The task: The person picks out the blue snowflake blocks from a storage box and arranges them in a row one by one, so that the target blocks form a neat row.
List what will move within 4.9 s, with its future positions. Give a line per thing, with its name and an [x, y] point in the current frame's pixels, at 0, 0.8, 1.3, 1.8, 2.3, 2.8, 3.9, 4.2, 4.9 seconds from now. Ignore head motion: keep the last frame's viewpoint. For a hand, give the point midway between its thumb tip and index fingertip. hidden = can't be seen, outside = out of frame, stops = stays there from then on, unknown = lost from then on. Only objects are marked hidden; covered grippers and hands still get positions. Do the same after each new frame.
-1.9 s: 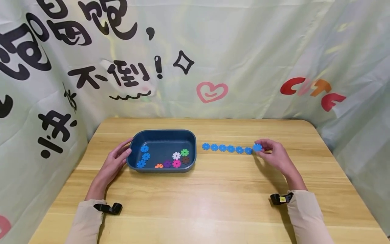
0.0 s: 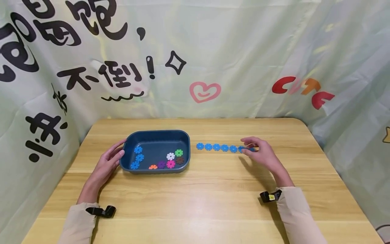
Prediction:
blue snowflake block: [135, 165] [135, 165] [135, 165] [135, 165] [135, 165] [135, 165] [139, 157] [143, 151] [154, 144]
right hand: [246, 146] [211, 142] [176, 148] [154, 153] [142, 157] [137, 164] [142, 155] [146, 150] [155, 145]

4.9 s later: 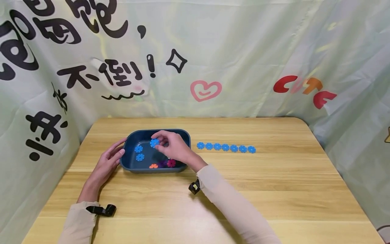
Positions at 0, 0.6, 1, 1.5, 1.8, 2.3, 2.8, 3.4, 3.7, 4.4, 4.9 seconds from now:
blue snowflake block: [155, 143] [169, 141] [180, 140] [197, 142] [207, 143] [223, 143] [241, 139] [262, 136] [265, 139] [263, 149] [261, 150]
right hand: [156, 144] [170, 142] [181, 141] [198, 143] [209, 144] [226, 143] [243, 140] [264, 137] [268, 139] [266, 150] [264, 151]

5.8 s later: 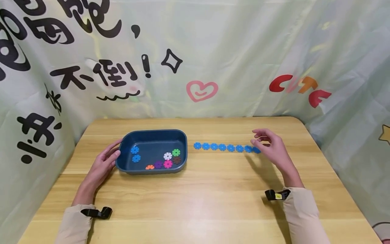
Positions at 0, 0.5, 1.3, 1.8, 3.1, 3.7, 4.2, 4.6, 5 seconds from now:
right hand: [256, 136] [246, 135] [206, 145] [182, 145] [142, 152] [136, 158] [138, 160] [141, 157] [140, 152]

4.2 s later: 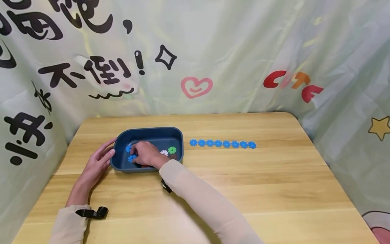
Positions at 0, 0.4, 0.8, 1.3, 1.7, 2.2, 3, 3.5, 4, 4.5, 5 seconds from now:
blue snowflake block: [132, 159] [135, 155] [135, 152] [140, 151] [145, 150] [155, 149] [182, 144] [194, 144] [211, 141] [236, 136] [249, 134]
right hand: [133, 159] [136, 156] [136, 150] [141, 149] [145, 149] [157, 150] [184, 145] [196, 145] [215, 142] [239, 137] [252, 136]

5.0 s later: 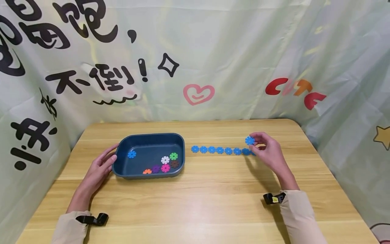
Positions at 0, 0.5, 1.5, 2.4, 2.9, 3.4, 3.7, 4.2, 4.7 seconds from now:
blue snowflake block: [250, 140] [263, 146] [264, 152] stops
right hand: [254, 142] [267, 147] [268, 152] [244, 141] [224, 145] [197, 146] [181, 145] [161, 144] [144, 145]

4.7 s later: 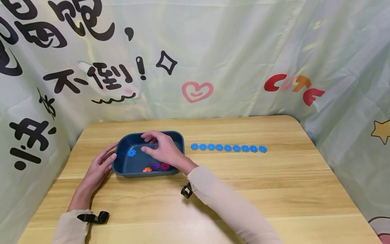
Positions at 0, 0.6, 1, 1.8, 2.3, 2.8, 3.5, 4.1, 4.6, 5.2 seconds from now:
blue snowflake block: [132, 152] [132, 152] [132, 152] [131, 156] [135, 150] [134, 147] [144, 141] [154, 140] [166, 142] [186, 141]
right hand: [144, 144] [134, 145] [133, 149] [133, 155] [137, 150] [134, 145] [145, 143] [156, 142] [168, 142] [189, 142]

